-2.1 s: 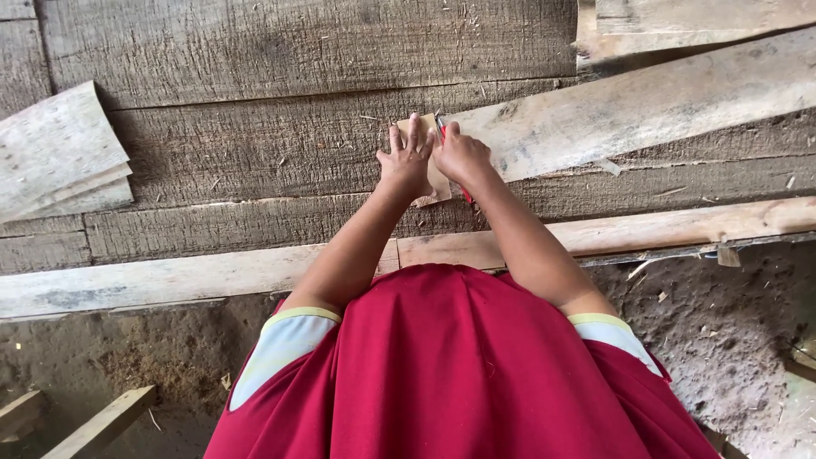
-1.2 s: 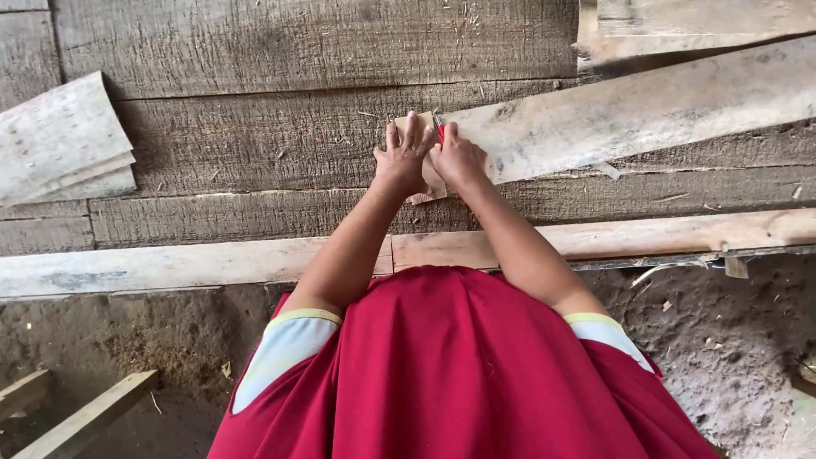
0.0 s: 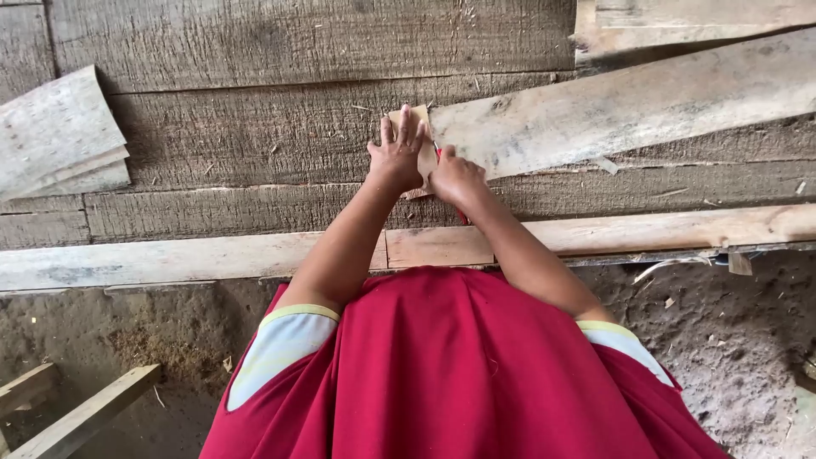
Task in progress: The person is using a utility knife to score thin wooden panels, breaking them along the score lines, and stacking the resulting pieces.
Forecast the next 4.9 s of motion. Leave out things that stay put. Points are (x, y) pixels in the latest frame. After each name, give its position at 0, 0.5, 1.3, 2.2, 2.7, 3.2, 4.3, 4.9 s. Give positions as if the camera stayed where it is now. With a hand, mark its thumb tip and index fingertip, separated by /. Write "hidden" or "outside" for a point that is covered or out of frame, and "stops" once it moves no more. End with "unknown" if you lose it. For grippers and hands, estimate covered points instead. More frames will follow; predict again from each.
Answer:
red utility knife: (447, 179) (447, 196) (433, 125) (452, 199) (447, 203) (431, 127) (442, 185) (432, 169)
left hand: (416, 184)/(419, 125) (415, 177)/(421, 114) (420, 186)/(420, 126) (415, 181)/(418, 123) (429, 183)/(418, 117) (417, 184)/(419, 125) (413, 170)/(431, 115) (401, 165)/(408, 113)
right hand: (434, 169)/(447, 162) (441, 212)/(451, 205) (427, 136)/(439, 128) (444, 183)/(451, 177) (443, 220)/(453, 212) (424, 138)/(437, 129) (442, 200)/(447, 193) (415, 185)/(434, 169)

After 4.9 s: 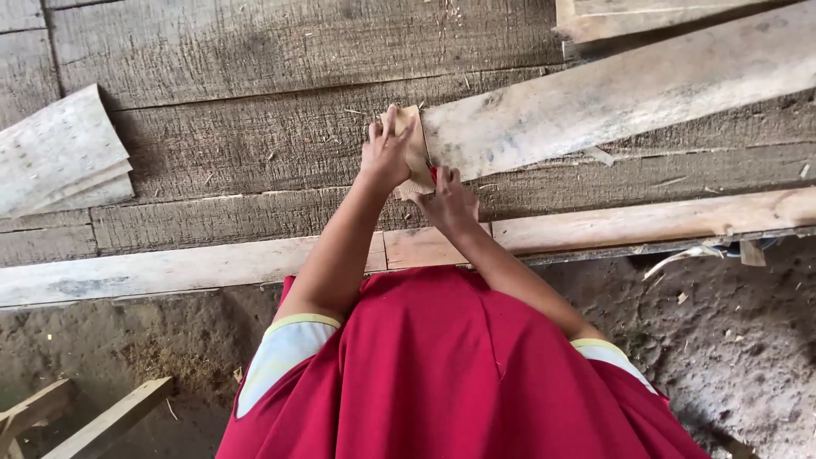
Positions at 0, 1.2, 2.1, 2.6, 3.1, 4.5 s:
red utility knife: (435, 176) (476, 167) (433, 170) (437, 179) (435, 173) (461, 151)
small tan rectangular template: (411, 153) (451, 129) (475, 119) (475, 119) (475, 119) (446, 130)
long pale veneer strip: (620, 92) (620, 92) (620, 92) (620, 92) (620, 92) (595, 113)
small pale veneer offcut: hidden (399, 157) (406, 167) (407, 168) (409, 167) (418, 40)
left hand: (404, 171)/(410, 120) (386, 123)/(391, 129) (411, 164)/(403, 125) (408, 164)/(404, 124) (411, 172)/(404, 123) (356, 148)/(352, 140)
right hand: (418, 192)/(437, 175) (432, 161)/(461, 144) (419, 143)/(427, 135) (418, 140)/(424, 135) (433, 140)/(433, 138) (449, 166)/(467, 134)

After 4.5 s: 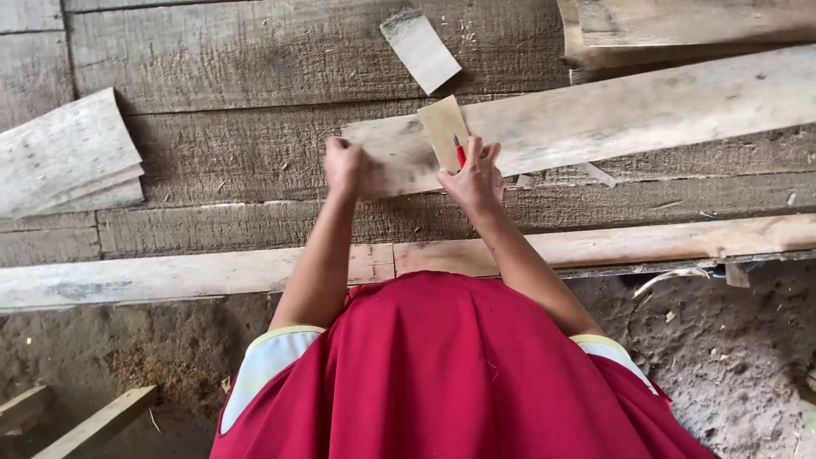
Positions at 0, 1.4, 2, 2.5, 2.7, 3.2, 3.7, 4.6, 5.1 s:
red utility knife: (462, 157) (447, 171) (453, 173) (453, 175) (452, 175) (451, 178) (480, 175) (476, 176) (467, 174)
small tan rectangular template: (447, 136) (423, 152) (423, 156) stops
long pale veneer strip: (593, 122) (550, 137) (558, 141) stops
left hand: (359, 152)/(354, 145) (418, 183)/(422, 139) (416, 184)/(422, 143) (418, 186)/(426, 127) stops
right hand: (450, 171)/(468, 140) (436, 183)/(440, 152) (452, 190)/(443, 161) (446, 195)/(442, 159) (445, 194)/(441, 157) (447, 197)/(441, 163) (464, 154)/(472, 147) (467, 151)/(469, 150) (449, 160)/(461, 149)

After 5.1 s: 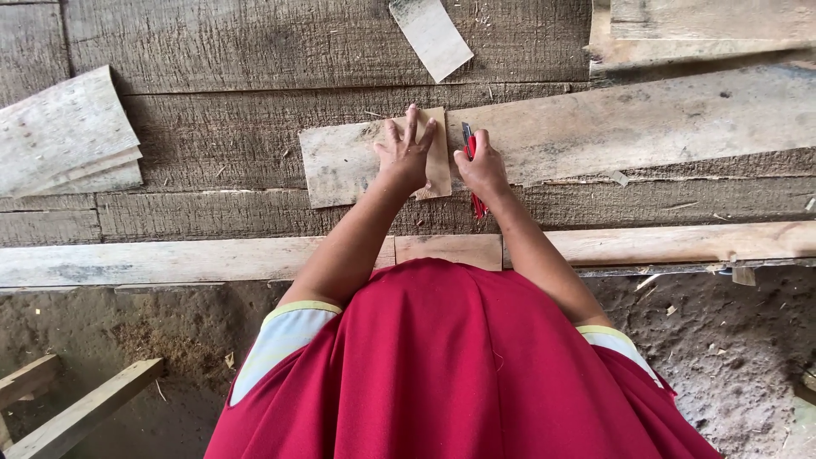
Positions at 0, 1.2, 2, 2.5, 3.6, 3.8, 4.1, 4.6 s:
red utility knife: (472, 168) (459, 164) (460, 183) (469, 239) (463, 184) (461, 182) (469, 218) (476, 261)
right hand: (454, 153)/(467, 142) (445, 137)/(453, 129) (429, 124)/(449, 126) (455, 197)/(459, 190) (434, 129)/(449, 125) (431, 127)/(449, 129) (449, 179)/(457, 166) (454, 220)/(458, 207)

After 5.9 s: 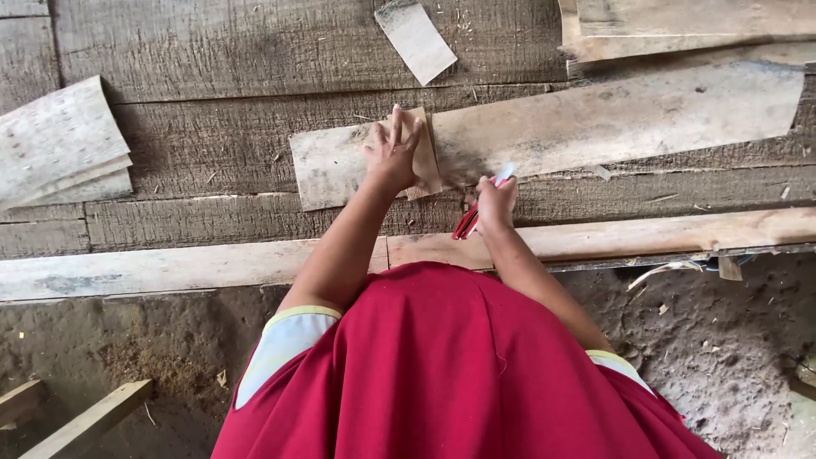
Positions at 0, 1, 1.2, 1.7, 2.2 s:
red utility knife: (482, 207) (493, 195) (488, 190) (471, 212) (479, 184)
small tan rectangular template: (417, 153) (415, 158) (420, 158) (424, 198) (450, 146)
long pale veneer strip: (555, 131) (615, 134) (582, 122) (573, 131) (476, 153)
left hand: (424, 188)/(417, 123) (402, 168)/(404, 116) (403, 128)/(408, 109) (417, 123)/(414, 111) (320, 150)/(304, 134)
right hand: (480, 179)/(490, 182) (505, 158)/(508, 162) (501, 151)/(497, 156) (439, 208)/(440, 198) (465, 157)/(473, 152)

